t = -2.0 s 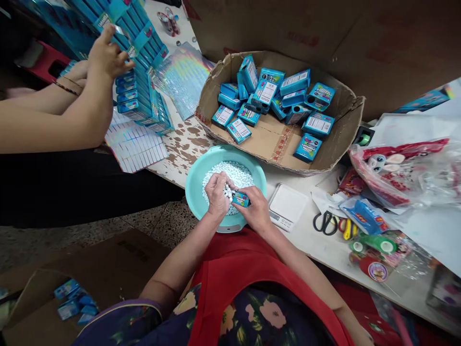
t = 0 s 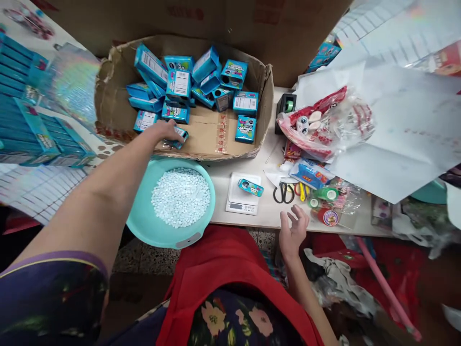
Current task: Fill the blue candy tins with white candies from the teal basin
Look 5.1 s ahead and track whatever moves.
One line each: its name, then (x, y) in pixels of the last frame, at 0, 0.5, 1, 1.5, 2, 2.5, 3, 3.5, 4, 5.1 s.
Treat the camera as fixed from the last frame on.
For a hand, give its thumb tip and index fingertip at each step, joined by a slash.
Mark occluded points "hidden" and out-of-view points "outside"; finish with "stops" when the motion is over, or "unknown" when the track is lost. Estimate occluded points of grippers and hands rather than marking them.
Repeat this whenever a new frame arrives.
blue candy tin: (176, 136) (202, 224) (229, 228) (264, 220) (282, 217) (291, 218) (292, 214) (289, 213) stops
left hand: (186, 133)/(172, 122) (194, 226)/(198, 208) (202, 213)/(197, 208) (173, 194)/(176, 202) (236, 165)/(235, 177) (238, 161)/(237, 175) (232, 159)/(236, 175) (214, 181)/(217, 187) (233, 187)/(228, 192) (242, 177)/(236, 184)
right hand: (283, 213)/(292, 204) (196, 236)/(199, 209) (224, 237)/(223, 223) (256, 227)/(260, 215) (274, 222)/(278, 212) (284, 222)/(287, 213) (286, 217)/(288, 209) (283, 216)/(285, 209) stops

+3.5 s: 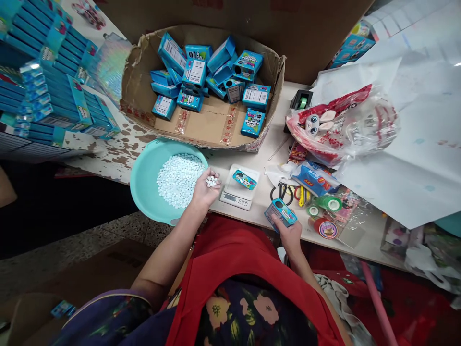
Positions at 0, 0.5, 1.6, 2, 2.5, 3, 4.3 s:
blue candy tin: (281, 214) (280, 213) (278, 215) (277, 216) (277, 216) (274, 216) (269, 211)
left hand: (210, 168)/(211, 173) (223, 175)/(220, 180) (234, 166)/(229, 174) (242, 180)/(237, 178) (211, 172)/(212, 172) (235, 179)/(232, 180) (227, 177)/(222, 179)
right hand: (273, 216)/(278, 210) (271, 215)/(276, 210) (270, 217)/(275, 212) (269, 217)/(274, 213) (269, 217)/(273, 212) (267, 217)/(272, 212) (263, 211)/(270, 204)

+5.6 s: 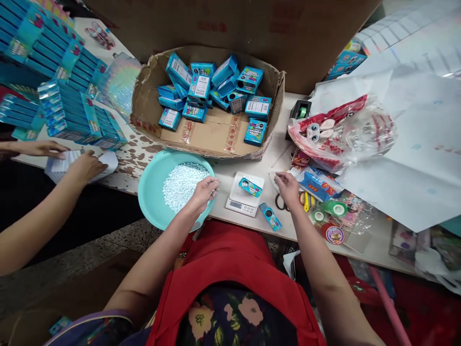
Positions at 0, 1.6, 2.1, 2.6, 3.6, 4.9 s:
blue candy tin: (250, 187) (131, 159) (136, 153) stops
teal plastic basin: (177, 190) (175, 193) (176, 197) (167, 214) (181, 193) (179, 192)
left hand: (222, 182)/(218, 184) (135, 162)/(121, 160) (142, 198)/(146, 196) (132, 228)/(133, 226) (215, 202)/(217, 200) (194, 187)/(197, 188)
right hand: (276, 176)/(274, 175) (209, 198)/(220, 187) (217, 205)/(219, 201) (203, 208)/(206, 201) (214, 202)/(215, 197) (217, 182)/(218, 182)

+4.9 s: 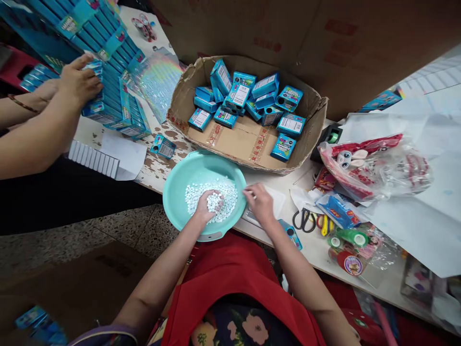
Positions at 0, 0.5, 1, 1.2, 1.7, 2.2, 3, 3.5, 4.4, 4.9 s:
blue candy tin: (291, 235) (291, 235) (266, 224) (232, 215) (222, 206) (221, 207) (221, 203) (232, 189) (220, 201) (217, 207)
left hand: (216, 191)/(219, 193) (214, 190)/(217, 192) (213, 188)/(213, 194) (201, 191)/(204, 198) (197, 186)/(199, 193) (198, 182)/(201, 189) (206, 183)/(208, 188) (223, 193)/(222, 190) (194, 195)/(196, 199) (190, 184)/(194, 194)
right hand: (243, 192)/(242, 191) (278, 240)/(298, 230) (263, 229)/(270, 219) (230, 219)/(231, 209) (219, 211)/(218, 201) (218, 211)/(217, 200) (218, 207)/(216, 196) (227, 192)/(233, 182) (219, 205)/(219, 196) (214, 211)/(213, 201)

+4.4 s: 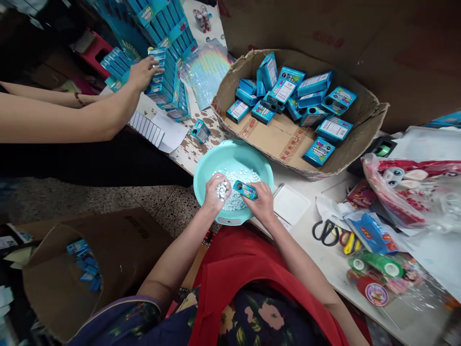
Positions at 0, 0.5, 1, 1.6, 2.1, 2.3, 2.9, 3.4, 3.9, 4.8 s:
blue candy tin: (245, 190) (242, 195) (244, 194) (245, 192) (247, 194) (260, 198) (301, 201) (301, 201) (303, 202) (253, 198)
left hand: (225, 178)/(225, 183) (226, 167)/(225, 176) (232, 164)/(229, 175) (226, 163)/(225, 172) (234, 167)/(231, 176) (228, 166)/(227, 174) (240, 198)/(230, 191) (238, 180)/(239, 185) (242, 177)/(242, 182) (234, 165)/(239, 179)
right hand: (243, 194)/(245, 186) (238, 197)/(239, 188) (240, 197)/(241, 187) (241, 196)/(245, 186) (242, 196)/(246, 187) (257, 207)/(265, 195) (274, 215)/(280, 210) (277, 231)/(274, 231) (298, 205)/(307, 200) (250, 202)/(254, 192)

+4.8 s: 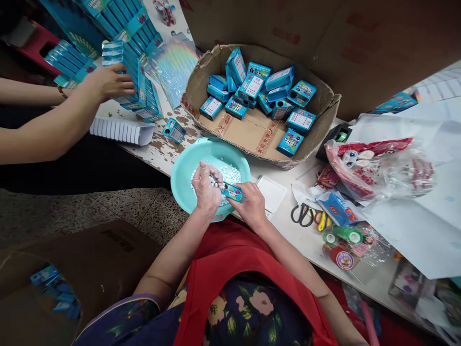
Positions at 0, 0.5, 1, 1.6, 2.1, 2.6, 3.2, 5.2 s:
blue candy tin: (231, 192) (269, 195) (272, 195) (272, 195) (272, 195) (272, 195) (272, 195) hidden
left hand: (203, 161)/(213, 175) (225, 184)/(220, 179) (224, 184)/(222, 181) (230, 183)/(229, 182) (229, 198)/(231, 192) (222, 186)/(221, 189) (268, 191)/(274, 192) unknown
right hand: (228, 196)/(231, 186) (264, 198)/(270, 190) (283, 203)/(293, 193) (296, 212)/(297, 208) (293, 208)/(293, 206) (291, 209)/(292, 206) (299, 218)/(298, 216) (275, 148)/(294, 134)

